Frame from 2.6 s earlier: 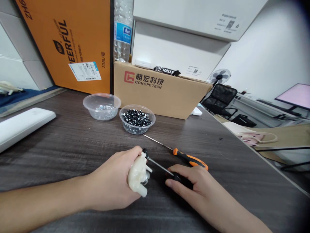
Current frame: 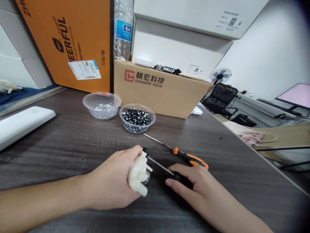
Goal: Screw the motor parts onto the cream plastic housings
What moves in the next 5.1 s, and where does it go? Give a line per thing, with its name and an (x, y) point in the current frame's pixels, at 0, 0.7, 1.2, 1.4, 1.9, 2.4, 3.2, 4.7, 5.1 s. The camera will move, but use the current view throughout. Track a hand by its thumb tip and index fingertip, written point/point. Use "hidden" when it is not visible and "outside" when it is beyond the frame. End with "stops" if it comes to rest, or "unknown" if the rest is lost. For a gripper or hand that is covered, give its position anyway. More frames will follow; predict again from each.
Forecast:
right hand: (165, 177)/(168, 188) (165, 178)/(168, 189) (165, 178)/(168, 189) (165, 178)/(168, 189) (165, 178)/(167, 187) (166, 179)/(167, 188) (165, 179)/(165, 186) (166, 181)/(165, 189) (170, 179)/(167, 181)

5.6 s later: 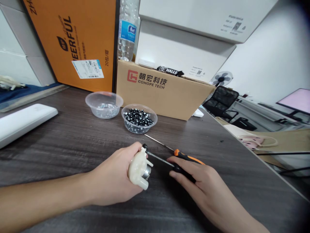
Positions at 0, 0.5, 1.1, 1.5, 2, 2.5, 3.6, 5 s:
black-handled screwdriver: (175, 167) (175, 171) (175, 172) stops
right hand: (172, 170)/(164, 160) (170, 173)/(165, 171) (168, 174)/(169, 179) (168, 175)/(169, 179) (169, 176)/(168, 180) (167, 177)/(167, 180) (167, 178)/(167, 182) (167, 179)/(167, 183)

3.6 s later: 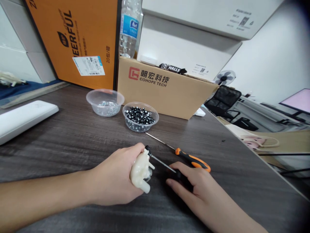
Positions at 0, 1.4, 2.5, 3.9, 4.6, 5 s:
cream plastic housing with motor: (141, 170) (141, 170) (141, 171) (141, 172) (141, 170) (139, 164)
black-handled screwdriver: (176, 173) (176, 173) (176, 174) (176, 174) (176, 174) (175, 165)
left hand: (140, 185)/(139, 169) (140, 185)/(139, 169) (141, 184)/(140, 168) (141, 185)/(139, 169) (140, 182)/(140, 167) (141, 176)/(142, 163)
right hand: (168, 177)/(168, 181) (168, 178)/(168, 182) (168, 181)/(168, 185) (167, 181)/(166, 182) (166, 180)/(166, 176) (175, 169)/(169, 167)

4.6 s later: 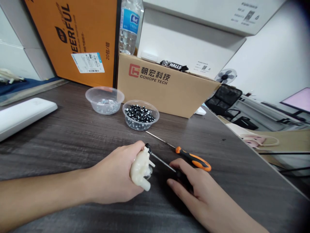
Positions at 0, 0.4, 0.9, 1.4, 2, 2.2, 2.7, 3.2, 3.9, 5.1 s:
cream plastic housing with motor: (141, 168) (139, 163) (139, 168) (137, 165) (137, 162) (137, 162) (135, 166) (136, 163) stops
black-handled screwdriver: (176, 172) (175, 163) (179, 168) (176, 168) (173, 170) (176, 163) (174, 172) (174, 166) (172, 172) (171, 170)
left hand: (141, 181)/(140, 166) (141, 175)/(142, 162) (141, 182)/(142, 166) (139, 175)/(141, 164) (140, 175)/(142, 162) (138, 176)/(143, 161) (135, 180)/(140, 164) (137, 176)/(142, 161) stops
right hand: (166, 179)/(167, 174) (176, 167)/(170, 165) (177, 171)/(176, 177) (176, 173)/(172, 176) (170, 174)/(169, 175) (177, 170)/(170, 165) (172, 173)/(176, 192) (172, 172)/(170, 177) (168, 173)/(168, 181) (166, 175)/(165, 178)

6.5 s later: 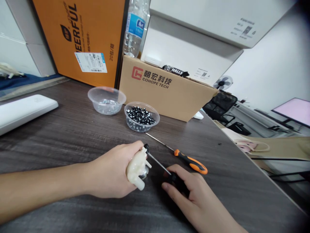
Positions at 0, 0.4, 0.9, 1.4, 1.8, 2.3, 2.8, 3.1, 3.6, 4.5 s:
right hand: (164, 181)/(163, 183) (163, 182)/(163, 184) (163, 183)/(164, 186) (163, 182)/(163, 184) (163, 183)/(163, 185) (160, 187)/(164, 181) (163, 185)/(163, 187) (163, 185)/(164, 188) (163, 186)/(166, 191) (163, 188)/(166, 191)

